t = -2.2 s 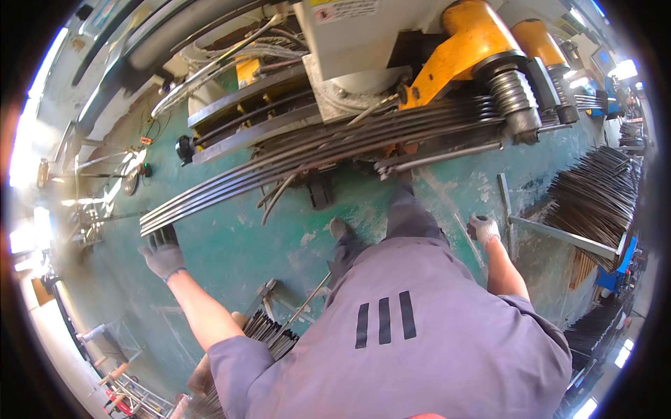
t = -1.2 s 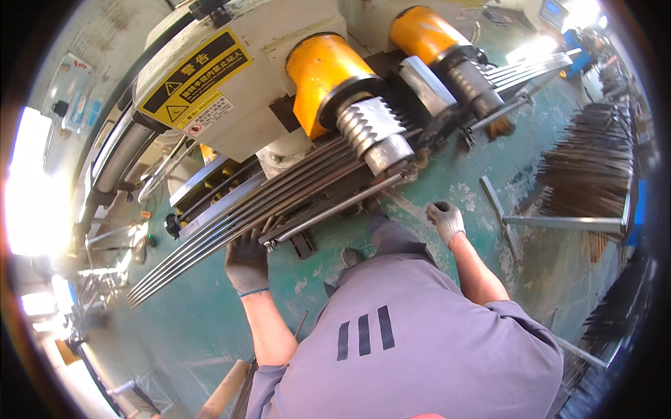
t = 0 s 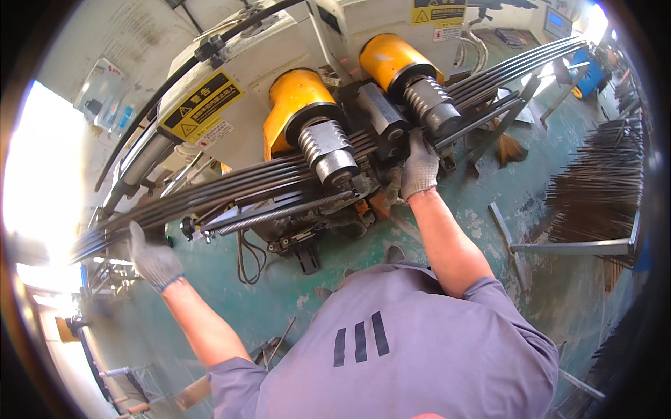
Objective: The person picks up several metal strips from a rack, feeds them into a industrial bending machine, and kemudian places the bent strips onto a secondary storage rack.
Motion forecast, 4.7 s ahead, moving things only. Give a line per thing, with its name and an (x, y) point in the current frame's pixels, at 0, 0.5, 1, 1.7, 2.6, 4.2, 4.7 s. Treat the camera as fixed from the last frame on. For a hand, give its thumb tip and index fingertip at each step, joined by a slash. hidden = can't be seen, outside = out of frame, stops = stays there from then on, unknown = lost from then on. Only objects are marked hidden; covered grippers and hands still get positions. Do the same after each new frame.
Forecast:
bundle of metal strips: (362, 145) (361, 142) (364, 142) (360, 142) (361, 142) (358, 153) (513, 255)
left hand: (131, 223)/(136, 212) (100, 92)/(111, 79) outside outside outside (218, 37)/(200, 31) (255, 289)/(246, 266)
right hand: (416, 127)/(406, 125) (406, 111)/(406, 105) (405, 109)/(409, 99) (403, 109)/(406, 101) (403, 110)/(407, 101) (391, 129)/(391, 122) (525, 224)/(525, 224)

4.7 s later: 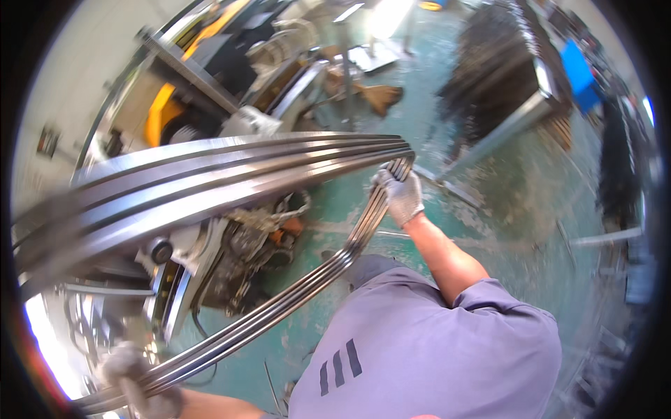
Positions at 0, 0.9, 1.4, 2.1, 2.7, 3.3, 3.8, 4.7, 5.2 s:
bundle of metal strips: (372, 215) (534, 63) hidden hidden hidden hidden hidden hidden hidden
left hand: (133, 348)/(127, 337) (463, 178)/(458, 173) (432, 233)/(425, 231) outside outside outside outside outside outside
right hand: (381, 171)/(381, 171) (550, 65)/(544, 52) (518, 90)/(517, 82) (317, 293)/(310, 285) (277, 399)/(260, 392) outside/(278, 418) outside/(291, 418) (322, 416)/(314, 411) (341, 373)/(335, 374)

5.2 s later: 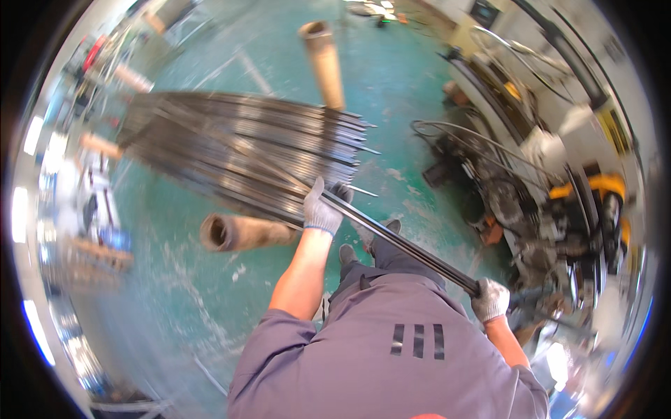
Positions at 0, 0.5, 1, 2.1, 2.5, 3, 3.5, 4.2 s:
bundle of metal strips: (302, 184) (418, 226) (515, 213) (544, 209) (542, 209) (547, 202) (547, 199) (537, 162)
left hand: (319, 178)/(333, 181) (411, 133)/(413, 133) (556, 151)/(556, 144) (543, 110)/(547, 116) (544, 115)/(548, 120) (535, 102)/(538, 109) (546, 118)/(550, 125) (442, 13)/(442, 17)
right hand: (472, 290)/(480, 288) (548, 325)/(551, 318) (574, 272)/(573, 270) (572, 244)/(572, 243) (577, 235)/(575, 234) (553, 269)/(547, 266) (541, 259)/(537, 260) (482, 286)/(480, 285)

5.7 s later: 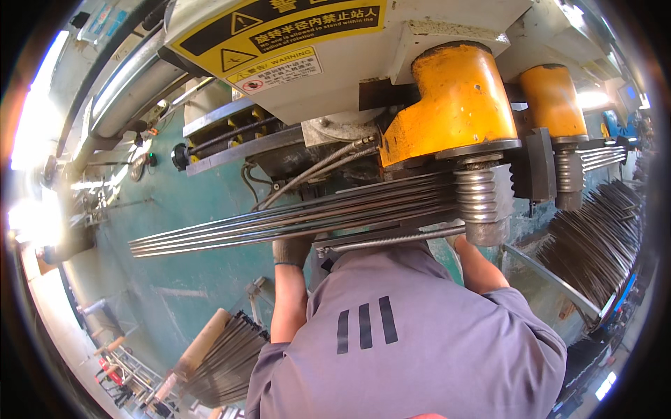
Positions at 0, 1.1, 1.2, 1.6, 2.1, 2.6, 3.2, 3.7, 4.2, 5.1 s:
bundle of metal strips: (409, 199) (409, 141) (399, 130) (455, 129) (453, 141) (437, 128) (443, 127) (441, 126) (438, 125) (430, 148)
left hand: (310, 223)/(307, 209) (229, 231)/(237, 202) (222, 231)/(232, 199) (165, 239)/(177, 205) unknown
right hand: (442, 216)/(443, 217) (516, 203)/(515, 191) (527, 194)/(524, 179) (538, 176)/(523, 156) (529, 147)/(520, 133) (522, 138)/(522, 126) (527, 141)/(528, 126) (523, 138)/(526, 124) (518, 134)/(520, 123) (491, 143)/(493, 129)

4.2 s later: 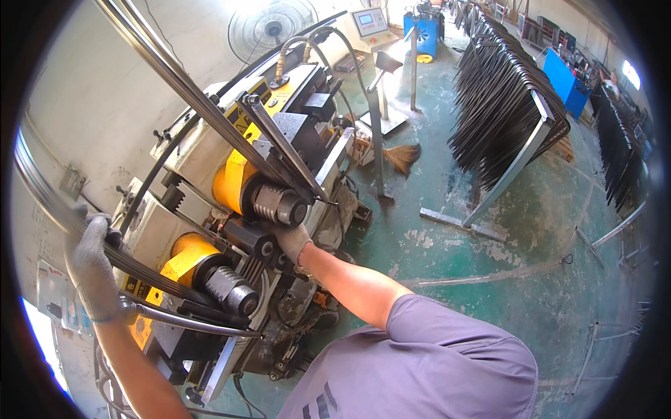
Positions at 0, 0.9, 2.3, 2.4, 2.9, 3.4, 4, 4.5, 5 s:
bundle of metal strips: (250, 269) (262, 273) (456, 227) (496, 220) (572, 128) (528, 95) hidden hidden hidden
left hand: (98, 220)/(92, 205) (114, 264)/(104, 243) (217, 391)/(214, 382) (311, 345)/(314, 341) (478, 236)/(481, 231) (512, 190)/(506, 193) (487, 291)/(478, 293) unknown
right hand: (265, 224)/(265, 214) (275, 242)/(270, 233) (440, 207)/(441, 208) (487, 189)/(487, 192) (557, 109)/(559, 103) (541, 94)/(534, 78) (525, 115)/(524, 110) (446, 293)/(440, 287) outside

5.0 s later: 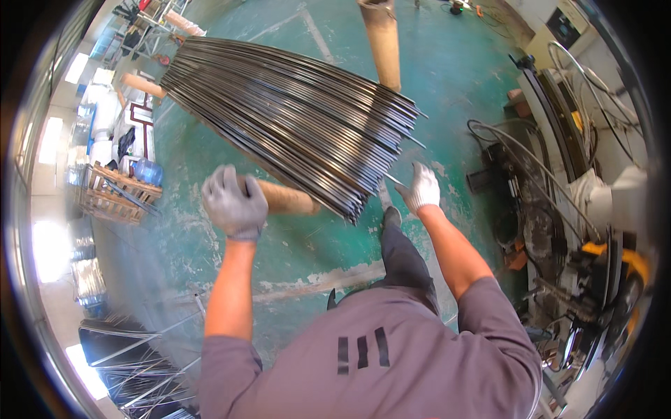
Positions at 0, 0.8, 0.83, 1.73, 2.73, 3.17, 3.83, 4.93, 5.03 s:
bundle of metal strips: hidden hidden hidden (373, 187) (589, 284) (611, 273) (604, 263) (605, 268) (598, 265)
left hand: (248, 177)/(233, 166) (246, 186)/(234, 172) (246, 185)/(234, 172) (343, 171)/(359, 180) (604, 176)/(603, 170) (612, 133)/(615, 132) (600, 151)/(601, 158) (601, 150)/(602, 156) (606, 169)/(606, 175)
right hand: (401, 186)/(416, 163) (369, 146)/(372, 142) (368, 145)/(370, 143) (499, 332)/(504, 334) (565, 358)/(568, 356) (592, 337)/(591, 334) (592, 304)/(593, 300) (587, 323)/(583, 314) (581, 324)/(577, 316)

